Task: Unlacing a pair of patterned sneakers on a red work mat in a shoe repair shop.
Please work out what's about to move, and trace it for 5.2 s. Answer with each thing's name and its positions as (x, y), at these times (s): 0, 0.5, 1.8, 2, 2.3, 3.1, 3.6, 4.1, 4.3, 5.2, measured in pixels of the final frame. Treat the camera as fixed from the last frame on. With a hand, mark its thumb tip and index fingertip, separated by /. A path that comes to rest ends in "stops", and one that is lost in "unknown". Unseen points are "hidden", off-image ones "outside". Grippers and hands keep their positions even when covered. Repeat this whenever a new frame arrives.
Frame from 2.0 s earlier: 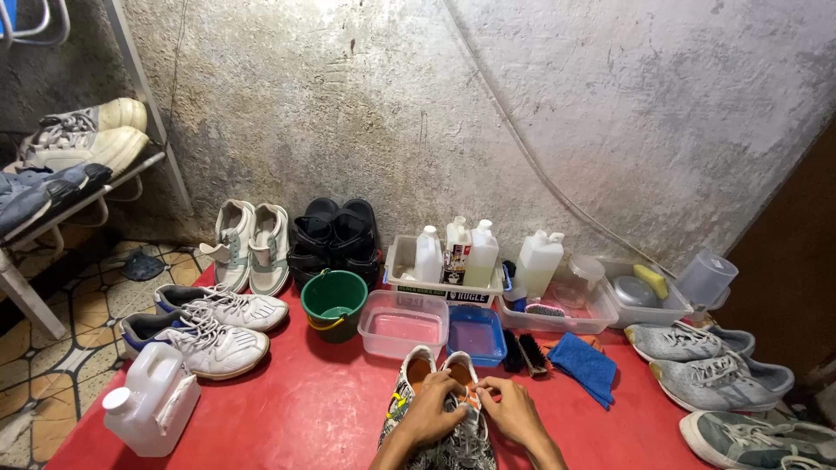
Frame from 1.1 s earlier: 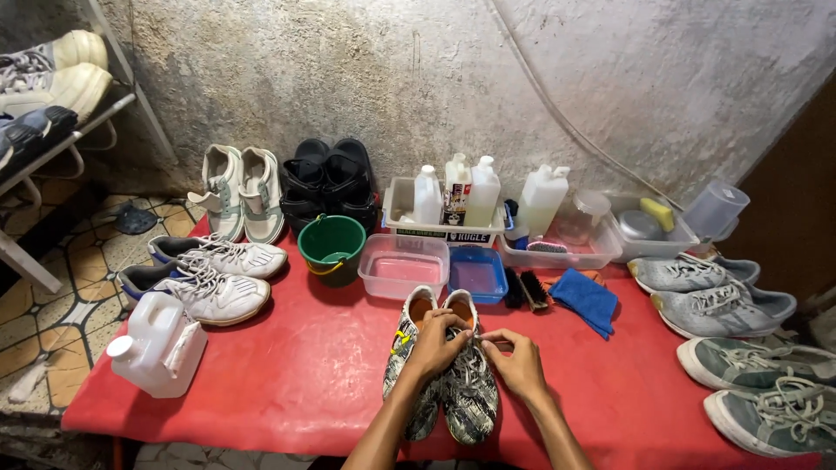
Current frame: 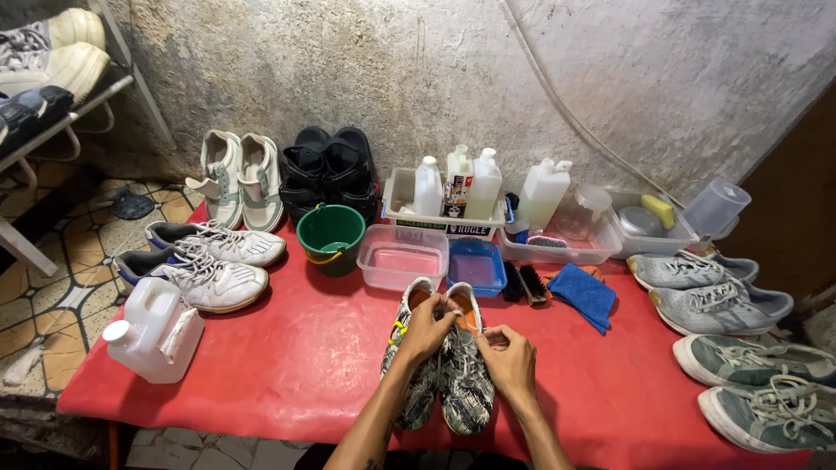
left hand: (458, 311)/(459, 311) (473, 336)/(471, 329) (450, 333)/(446, 328) (444, 338)/(446, 329) (441, 340)/(443, 323) (443, 340)/(444, 324) (445, 339)/(445, 324) (447, 340)/(445, 336) (440, 326)/(441, 330) (454, 337)/(457, 322)
right hand: (478, 337)/(481, 339) (475, 340)/(481, 335) (480, 334)/(479, 334) (474, 334)/(472, 331) (461, 321)/(450, 310) (517, 322)/(527, 316) (460, 328)/(451, 319) (460, 334)/(451, 319) (459, 329)/(453, 323) (472, 327)/(471, 332)

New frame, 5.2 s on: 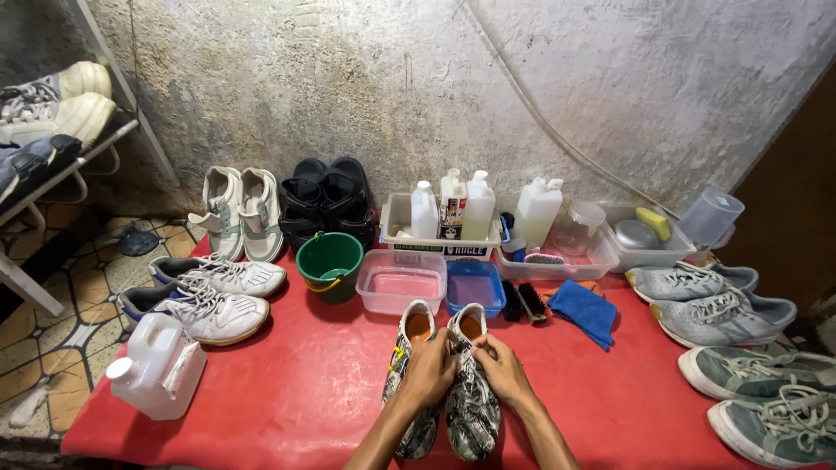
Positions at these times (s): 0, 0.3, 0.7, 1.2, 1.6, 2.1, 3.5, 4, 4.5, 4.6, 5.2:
white shoelace: (469, 364) (464, 364) (463, 366) (464, 366) (465, 365) (484, 363) (487, 367) (484, 360) (478, 365) (475, 363) (456, 356)
left hand: (455, 360)/(458, 345) (447, 360)/(466, 338) (447, 350)/(456, 352) (447, 349)/(455, 349) (450, 348)/(454, 349) (460, 349)/(452, 354) (478, 373)/(486, 361) (488, 361)/(484, 361) (478, 347)/(478, 349) (471, 341)/(473, 348) (397, 301)/(386, 303)
right hand: (472, 350)/(472, 355) (465, 352)/(463, 357) (459, 357)/(458, 360) (475, 344)/(468, 331) (464, 351)/(463, 353) (532, 352)/(537, 346) (486, 348)/(479, 338) stops

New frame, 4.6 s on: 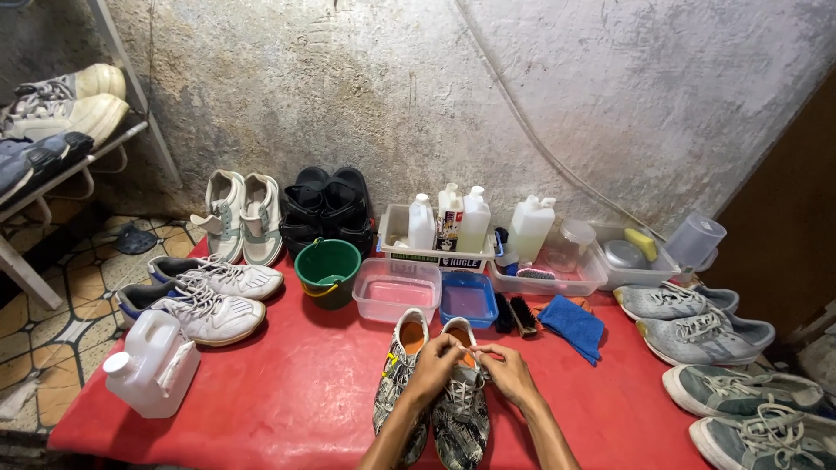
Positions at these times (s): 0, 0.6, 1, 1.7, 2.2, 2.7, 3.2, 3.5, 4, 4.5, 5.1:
white shoelace: (466, 371) (448, 363) (469, 371) (467, 395) (467, 383) (472, 384) (467, 386) (463, 394) (471, 386) stops
left hand: (463, 349)/(464, 355) (393, 307)/(382, 309) (471, 370)/(469, 366) (476, 362)/(474, 367) (476, 363)/(465, 372) stops
right hand: (479, 355)/(470, 349) (475, 356)/(469, 349) (475, 356)/(473, 346) (478, 407)/(481, 412) (475, 378)/(476, 372) (491, 384)/(489, 386) (477, 378)/(476, 380) (498, 375)/(500, 367) (486, 375)/(487, 375) (473, 378)/(476, 362) (482, 372)/(489, 363)

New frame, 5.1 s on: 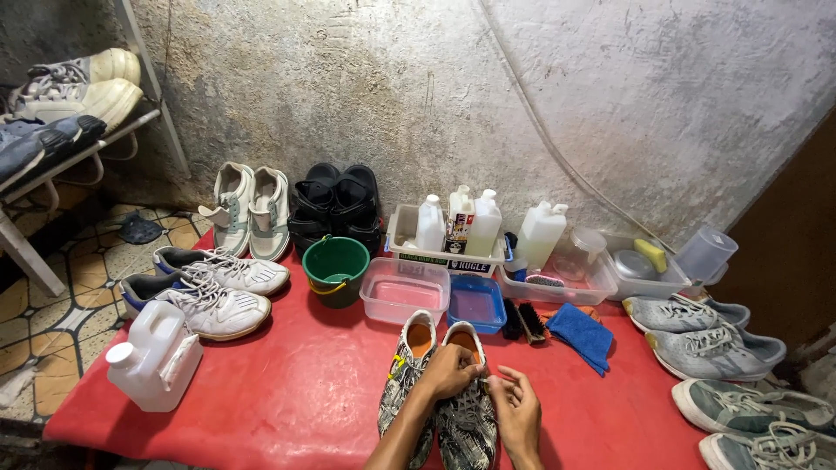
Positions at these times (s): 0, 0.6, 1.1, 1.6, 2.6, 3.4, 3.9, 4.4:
left hand: (486, 368)/(475, 379) (484, 368)/(474, 378) (484, 367)/(474, 378) (485, 367)/(473, 379) (441, 389)/(464, 359) (437, 375)/(452, 360) (450, 376)/(450, 368) (449, 384)/(452, 364)
right hand: (492, 377)/(499, 368) (485, 378)/(494, 366) (505, 380)/(501, 379) (497, 383)/(499, 375) (493, 383)/(475, 357) (465, 376)/(458, 369) (467, 368)/(458, 365) (478, 373)/(466, 361)

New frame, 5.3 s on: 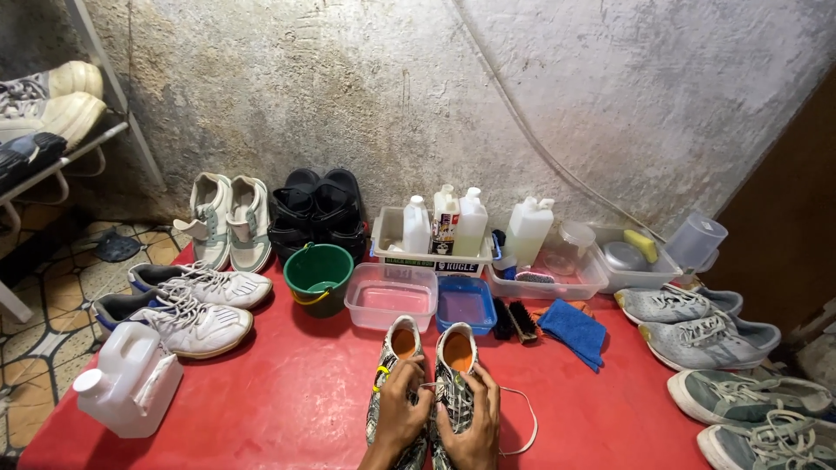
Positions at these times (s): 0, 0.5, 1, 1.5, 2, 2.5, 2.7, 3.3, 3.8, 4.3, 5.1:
black-and-white patterned sneaker: (456, 396) (455, 391) (456, 395) (455, 400) (456, 401) (456, 401) (455, 401) (455, 401) (454, 404) (455, 404) (458, 414)
white shoelace: (451, 390) (449, 389) (448, 390) (446, 391) (446, 393) (447, 390) (446, 390) (447, 390) (431, 410) (445, 417) (457, 408)
left hand: (423, 387)/(427, 369) (434, 380)/(433, 387) (443, 385)/(437, 390) (440, 383)/(436, 379) (440, 387)/(437, 387) (441, 385)/(439, 378) (436, 383)/(432, 394) (445, 388)/(440, 373) (399, 369)/(399, 372) (428, 392)/(430, 395) (448, 404)/(448, 391)
right hand: (441, 406)/(462, 373) (443, 405)/(459, 378) (443, 406)/(457, 379) (444, 403)/(456, 381) (443, 404)/(457, 381) (446, 401)/(465, 373) (445, 402)/(465, 375) (447, 406)/(466, 375) (445, 402)/(466, 376) (461, 403)/(466, 378) (471, 388)/(465, 383)

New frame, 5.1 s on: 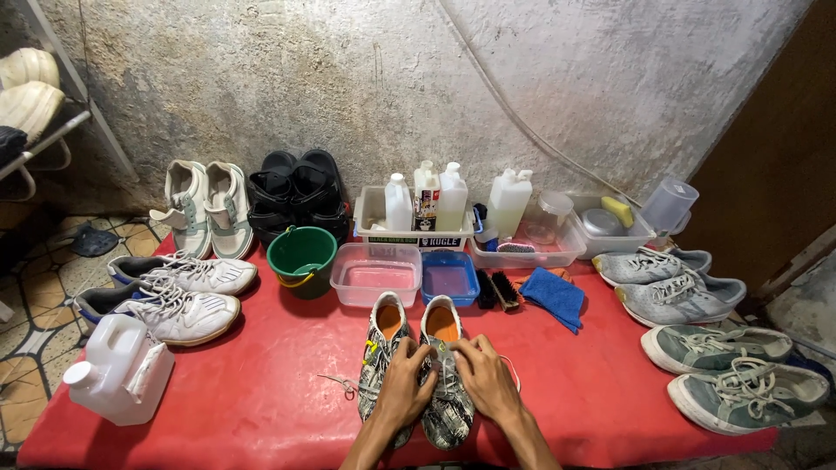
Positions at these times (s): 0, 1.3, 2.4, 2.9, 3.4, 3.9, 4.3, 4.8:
white shoelace: (444, 373) (444, 373) (446, 370) (444, 363) (442, 359) (441, 357) (444, 363) (444, 363)
left hand: (436, 370)/(435, 358) (428, 364)/(435, 360) (441, 361)/(445, 335) (439, 353)/(440, 335) (434, 357)/(433, 351) (434, 348)/(438, 332) (436, 358)/(432, 354) (438, 355)/(432, 354)

